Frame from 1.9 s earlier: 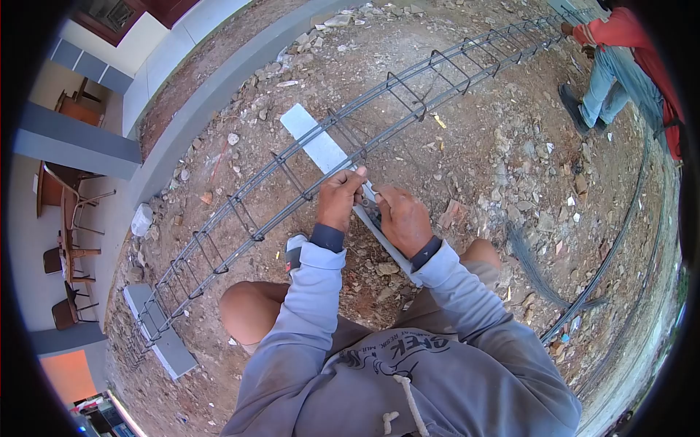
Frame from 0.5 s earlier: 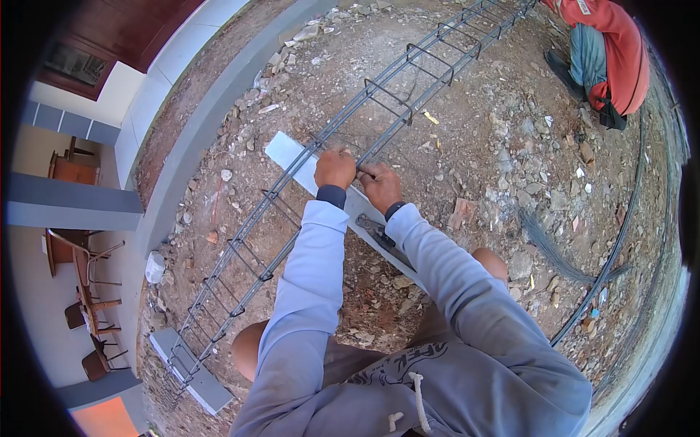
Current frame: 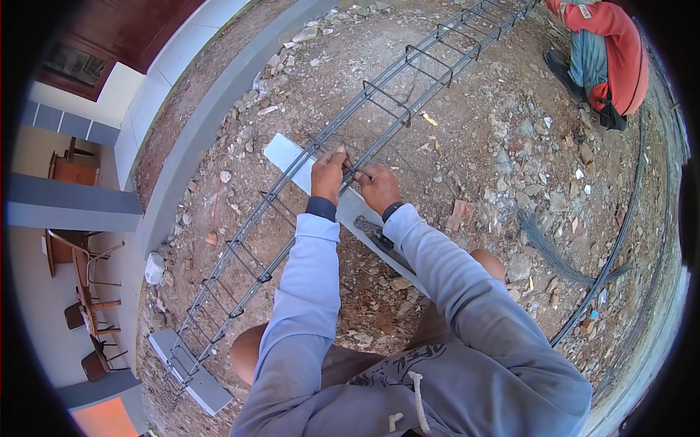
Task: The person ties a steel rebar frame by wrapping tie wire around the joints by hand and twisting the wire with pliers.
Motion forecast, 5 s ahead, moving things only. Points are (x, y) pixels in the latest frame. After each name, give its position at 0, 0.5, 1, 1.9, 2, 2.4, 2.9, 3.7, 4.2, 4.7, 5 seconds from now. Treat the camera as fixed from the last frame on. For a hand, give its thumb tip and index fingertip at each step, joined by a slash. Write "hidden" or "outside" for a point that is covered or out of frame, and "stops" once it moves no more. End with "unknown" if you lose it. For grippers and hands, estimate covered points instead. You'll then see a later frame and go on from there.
left hand: (343, 151)/(348, 155) (343, 161)/(349, 168) (351, 175)/(343, 168) (351, 180)/(348, 175) (351, 177)/(350, 173) (344, 172)/(347, 167) (347, 172)/(349, 173) (339, 167)/(343, 168) (342, 179)/(342, 171) (346, 195)/(348, 173) (346, 196)/(349, 173)
right hand: (358, 176)/(359, 171) (356, 176)/(357, 175) (359, 176)/(358, 175) (355, 177)/(357, 181) (353, 177)/(358, 179) (349, 172)/(359, 175) (350, 172)/(358, 174) (350, 173)/(360, 177) (349, 172)/(359, 177) (356, 177)/(355, 186) (359, 187)/(361, 187)

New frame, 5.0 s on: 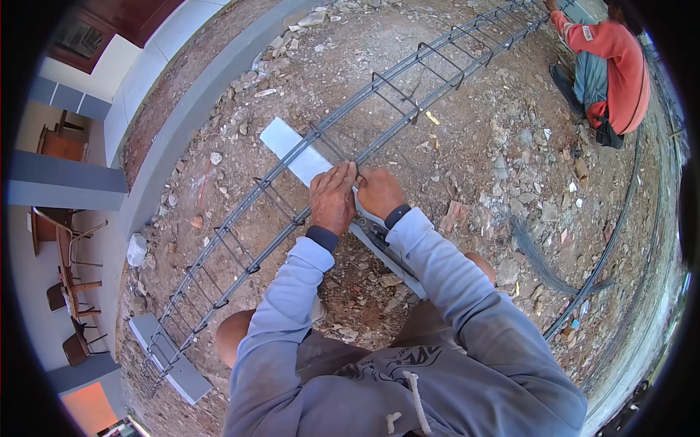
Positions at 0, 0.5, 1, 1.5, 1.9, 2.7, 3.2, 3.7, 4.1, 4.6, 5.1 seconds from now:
dark metal pliers: (380, 236) (380, 236) (380, 236) (380, 236) (380, 236) (402, 204) (388, 193) (384, 190) (379, 212) (397, 205) (398, 206)
left hand: (347, 189)/(352, 166) (349, 163)/(350, 167) (348, 165)/(349, 168) (354, 160)/(347, 171) (339, 156)/(338, 161) (348, 190)/(351, 177) (344, 186)/(351, 176) (344, 181)/(350, 174) (365, 180)/(376, 182) (382, 165)/(383, 163) (370, 162)/(384, 168)
right hand: (361, 181)/(362, 180) (364, 192)/(366, 192) (353, 155)/(356, 146) (348, 184)/(346, 190) (389, 229)/(402, 205) (402, 221)/(398, 208) (391, 214)/(386, 191) (385, 206)/(395, 202) (374, 207)/(370, 216) (398, 234)/(420, 201) (404, 213)/(406, 234)

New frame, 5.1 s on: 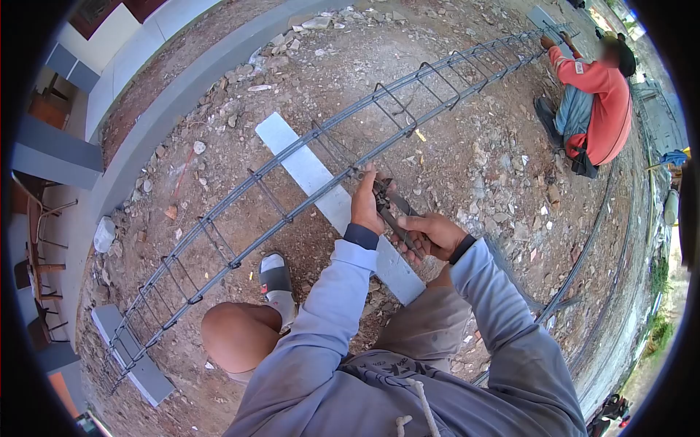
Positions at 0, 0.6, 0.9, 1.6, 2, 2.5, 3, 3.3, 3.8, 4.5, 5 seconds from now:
dark metal pliers: (394, 211) (400, 210) (404, 210) (399, 203) (407, 197) (407, 197) (401, 201) (402, 208) (386, 218) (388, 224) (359, 239)
thin tie wire: (360, 172) (362, 171) (362, 169) (363, 171) (364, 171) (366, 169) (362, 171) (361, 170) (362, 176) (356, 176) (335, 206)
left hand: (369, 167)/(380, 174) (373, 168)/(384, 178) (374, 167)/(384, 180) (372, 168)/(386, 170) (372, 166)/(384, 170) (377, 161)/(388, 172) (369, 165)/(384, 171) (370, 163)/(382, 175) (372, 175)/(380, 182) (368, 179)/(376, 182) (338, 216)/(342, 221)
right hand: (402, 217)/(399, 238) (421, 239)/(433, 217) (407, 230)/(420, 220) (405, 236)/(427, 212) (425, 220)/(433, 201) (422, 212)/(428, 205) (416, 234)/(429, 209) (412, 234)/(425, 215) (393, 230)/(389, 251) (400, 246)/(392, 258) (368, 277)/(370, 276)

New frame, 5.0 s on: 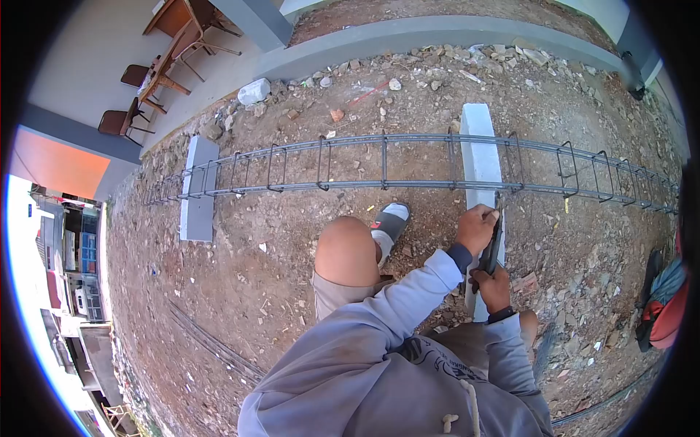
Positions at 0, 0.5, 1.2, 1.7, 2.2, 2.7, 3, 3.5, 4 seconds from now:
dark metal pliers: (492, 240) (502, 252) (492, 263) stops
thin tie wire: (495, 203) (462, 213) (524, 250) (530, 263) (539, 211) (533, 209) (539, 209) (563, 202) (569, 195)
left hand: (494, 212)/(491, 218) (464, 211)/(464, 216) (533, 239)/(530, 246) (543, 247)/(538, 252) (538, 197)/(541, 186) (535, 195)/(537, 188) (534, 193)/(536, 189) (568, 190)/(562, 185) (571, 189)/(567, 177)
right hand: (477, 273)/(477, 274) (496, 284)/(513, 263) (518, 268)/(521, 255) (528, 273)/(522, 270) (572, 323)/(572, 314) (564, 298)/(567, 289) (560, 258)/(561, 249) (564, 215)/(565, 205) (571, 202)/(572, 194)

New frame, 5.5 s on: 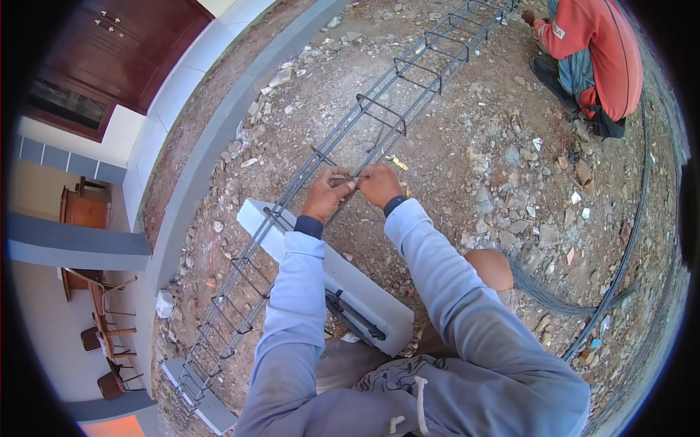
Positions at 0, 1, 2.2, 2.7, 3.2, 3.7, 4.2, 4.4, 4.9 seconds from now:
thin tie wire: (357, 179) (350, 180) (349, 183) (349, 181) (349, 182) (354, 183) (354, 193) (354, 189) (343, 181)
left hand: (354, 183)/(348, 174) (353, 188)/(340, 173) (347, 179)/(349, 185) (342, 174)/(346, 176) (342, 180)/(342, 177) (346, 193)/(348, 179) (347, 199)/(350, 180) (342, 183)/(343, 178) (352, 176)/(350, 183)
right hand: (359, 179)/(361, 179) (351, 177)/(364, 177) (351, 179)/(354, 186) (352, 179)/(358, 187) (352, 180)/(358, 186) (356, 182)/(359, 187) (359, 205)/(361, 200) (364, 212)/(367, 203) (353, 197)/(354, 188)

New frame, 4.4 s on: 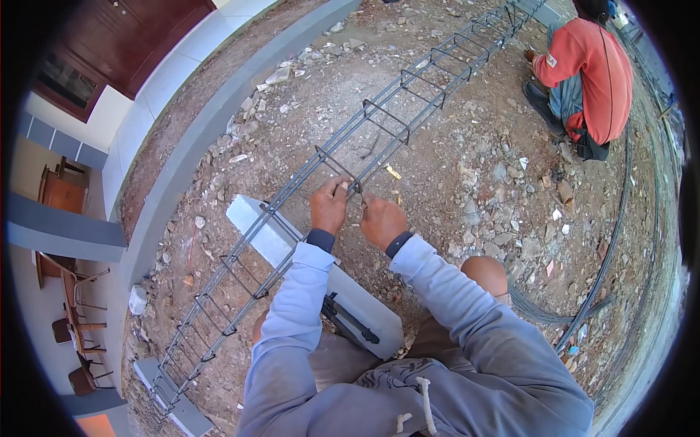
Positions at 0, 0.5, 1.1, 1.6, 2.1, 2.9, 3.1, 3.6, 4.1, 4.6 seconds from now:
dark metal pliers: (346, 317) (346, 317) (346, 317) (333, 319) (383, 290) (400, 185) (395, 185) (396, 186) (399, 199) (393, 168)
left hand: (346, 184)/(346, 179) (355, 179)/(351, 185) (359, 176)/(353, 184) (354, 184)/(351, 185) (336, 180)/(335, 182) (365, 193)/(367, 189) (365, 193)/(368, 189) (364, 195)/(367, 191) (364, 177)/(380, 172) (361, 160)/(373, 159)
right hand: (366, 215)/(369, 207) (358, 199)/(359, 190) (369, 203)/(370, 195) (341, 329)/(328, 303) (390, 303)/(381, 284) (420, 203)/(418, 183) (418, 202)/(408, 173) (416, 200)/(417, 176) (393, 214)/(406, 221) (418, 170)/(401, 141)

